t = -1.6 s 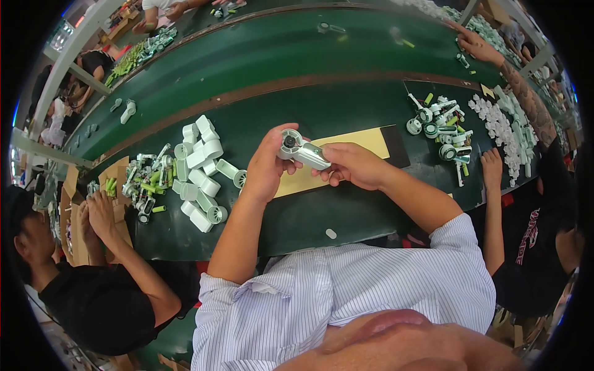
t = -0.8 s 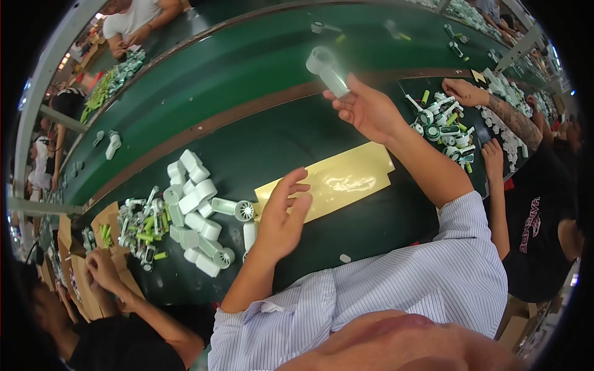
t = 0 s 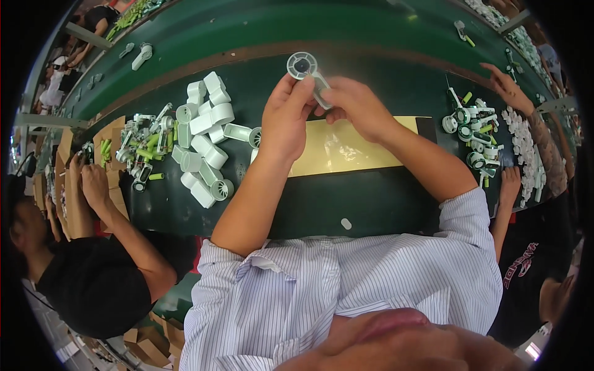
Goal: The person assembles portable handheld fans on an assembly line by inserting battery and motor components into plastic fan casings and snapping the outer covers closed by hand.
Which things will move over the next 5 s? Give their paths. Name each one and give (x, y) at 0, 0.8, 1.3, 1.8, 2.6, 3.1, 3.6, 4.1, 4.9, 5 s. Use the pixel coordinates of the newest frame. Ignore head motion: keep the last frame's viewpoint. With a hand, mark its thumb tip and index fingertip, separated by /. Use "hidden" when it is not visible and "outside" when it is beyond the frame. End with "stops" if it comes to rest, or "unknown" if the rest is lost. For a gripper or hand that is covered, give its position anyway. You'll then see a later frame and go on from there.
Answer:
assembled mint handheld fan: (309, 77) (316, 74) (387, 1) outside hidden hidden hidden hidden hidden hidden
fan motor cover with wired green battery: outside outside outside outside outside outside outside outside outside (369, 4)
left hand: (305, 78)/(316, 72) (317, 79)/(320, 73) (369, 163)/(372, 143) (362, 162)/(366, 148) (361, 162)/(367, 149) (359, 160)/(366, 148) (361, 177)/(374, 162) (360, 172)/(369, 154) (342, 161)/(348, 149) (346, 165)/(353, 153)
right hand: (324, 90)/(314, 91) (329, 82)/(319, 92) (390, 3)/(384, 9) outside outside outside (356, 68)/(351, 44) (392, 108)/(393, 89) (363, 17)/(367, 5) (364, 13)/outside

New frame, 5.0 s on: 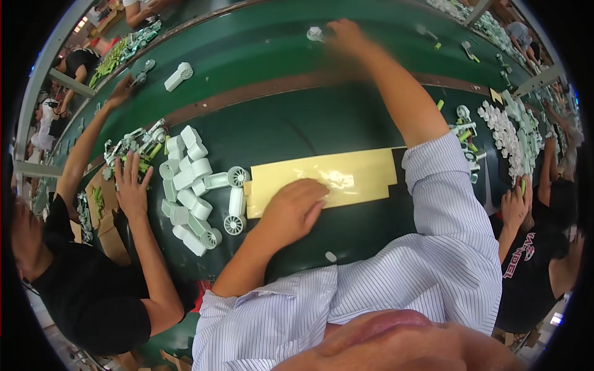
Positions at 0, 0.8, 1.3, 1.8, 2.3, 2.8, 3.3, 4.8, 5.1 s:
fan motor cover with wired green battery: (320, 35) (339, 34) (355, 109) (346, 139) (345, 140) (341, 140) (337, 146) (338, 190) (334, 199)
left hand: (319, 203)/(324, 191) (326, 205)/(330, 196) (326, 201)/(329, 195) (326, 198)/(328, 193) (325, 199)/(328, 192) (326, 199)/(328, 193) (326, 199)/(328, 194) (324, 196)/(314, 170) (321, 188)/(310, 160)
right hand: (323, 41)/(326, 25) (337, 42)/(342, 35) (354, 110)/(345, 104) (354, 122)/(332, 128) (353, 125)/(333, 130) (339, 144)/(331, 139) (336, 148)/(327, 141) (337, 177)/(325, 169) (330, 190)/(325, 172)

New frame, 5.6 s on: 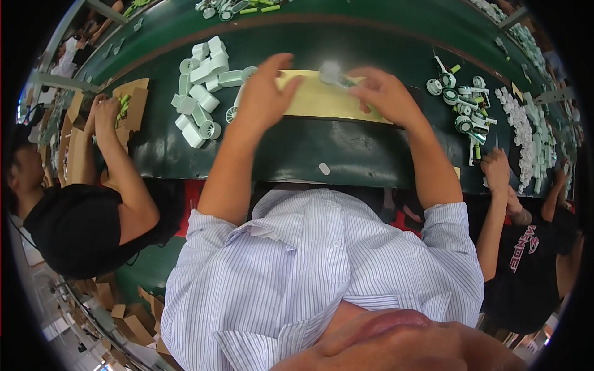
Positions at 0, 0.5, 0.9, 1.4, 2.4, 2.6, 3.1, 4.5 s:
fan motor cover with wired green battery: (338, 77) (372, 52) (374, 55) (385, 48) (414, 83) (364, 86) (340, 77) (344, 108)
mint fan casing with round grille: (236, 105) (240, 101) (252, 87) (299, 62) (307, 69) (308, 69) (290, 56) (316, 54)
left hand: (298, 80)/(287, 61) (245, 116)/(229, 101) (251, 92)/(237, 80) (286, 48)/(290, 44) (304, 51)/(319, 48) (325, 70)/(325, 53) (314, 61)/(300, 41) (321, 66)/(328, 52)
right hand: (352, 91)/(351, 78) (377, 81)/(380, 51) (391, 76)/(390, 54) (403, 61)/(405, 51) (423, 52)/(421, 48) (367, 73)/(375, 64) (321, 79)/(321, 63) (340, 84)/(344, 73)

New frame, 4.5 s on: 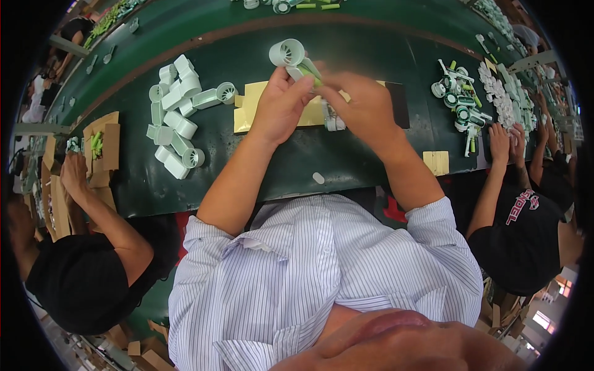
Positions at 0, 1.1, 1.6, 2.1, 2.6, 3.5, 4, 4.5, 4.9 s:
fan motor cover with wired green battery: (331, 114) (306, 132) (310, 151) (313, 151) (316, 152) (319, 151) (319, 153) (320, 148) (325, 134)
mint fan casing with round grille: (295, 61) (299, 71) (328, 92) (332, 96) (326, 102) (334, 106) (334, 99) (340, 95) (304, 76)
left hand: (302, 73)/(306, 56) (308, 94)/(298, 80) (325, 110)/(322, 100) (325, 112)/(323, 101) (327, 111)/(326, 103) (328, 111)/(328, 102) (325, 110)/(325, 100) (324, 106)/(325, 98) (317, 101)/(323, 87)
right hand: (325, 90)/(327, 78) (310, 85)/(310, 50) (389, 119)/(382, 107) (387, 106)/(384, 94) (342, 101)/(338, 95) (346, 104)/(343, 99) (340, 88)/(346, 69) (346, 86)/(348, 70) (352, 131)/(335, 154)

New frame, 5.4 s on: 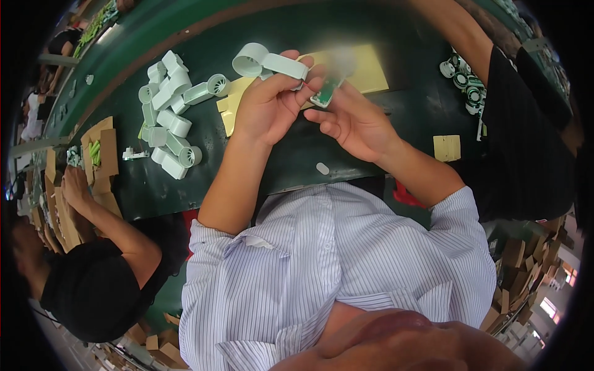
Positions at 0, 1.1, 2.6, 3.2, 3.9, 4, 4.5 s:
fan motor cover with wired green battery: (332, 80) (357, 52) (354, 48) (348, 52) (350, 55) (345, 57) (336, 58)
mint fan casing with round grille: (269, 63) (301, 71) (300, 63) (303, 63) (306, 65) stops
left hand: (290, 72)/(296, 55) (331, 92)/(314, 63) (324, 83)/(316, 65) (328, 84)/(319, 69) (330, 89)/(321, 71) stops
right hand: (342, 87)/(315, 78) (355, 83)/(347, 61) (350, 78)/(343, 57) (351, 79)/(348, 59) (352, 86)/(350, 62) stops

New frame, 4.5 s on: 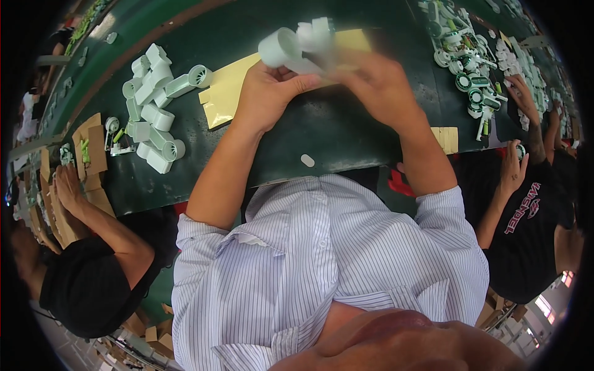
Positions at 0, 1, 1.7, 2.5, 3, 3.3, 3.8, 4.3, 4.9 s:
fan motor cover with wired green battery: (318, 43) (299, 60) (302, 80) (306, 78) (402, 144) (524, 313) (530, 141) outside outside
mint fan casing with round grille: (290, 53) (280, 56) (306, 65) (310, 73) (531, 220) (552, 253) (512, 47) outside outside
left hand: (315, 77)/(309, 56) (300, 61)/(300, 43) (306, 92)/(297, 48) (289, 59)/(303, 53) (236, 36)/(286, 43) (283, 48)/(311, 59) (316, 105)/(316, 95) (318, 109)/(316, 100) (318, 111)/(314, 98)
right hand: (337, 76)/(333, 51) (327, 71)/(318, 45) (335, 87)/(328, 50) (322, 91)/(317, 75) (487, 197)/(474, 115) (470, 271)/(533, 188) (507, 131)/outside outside outside

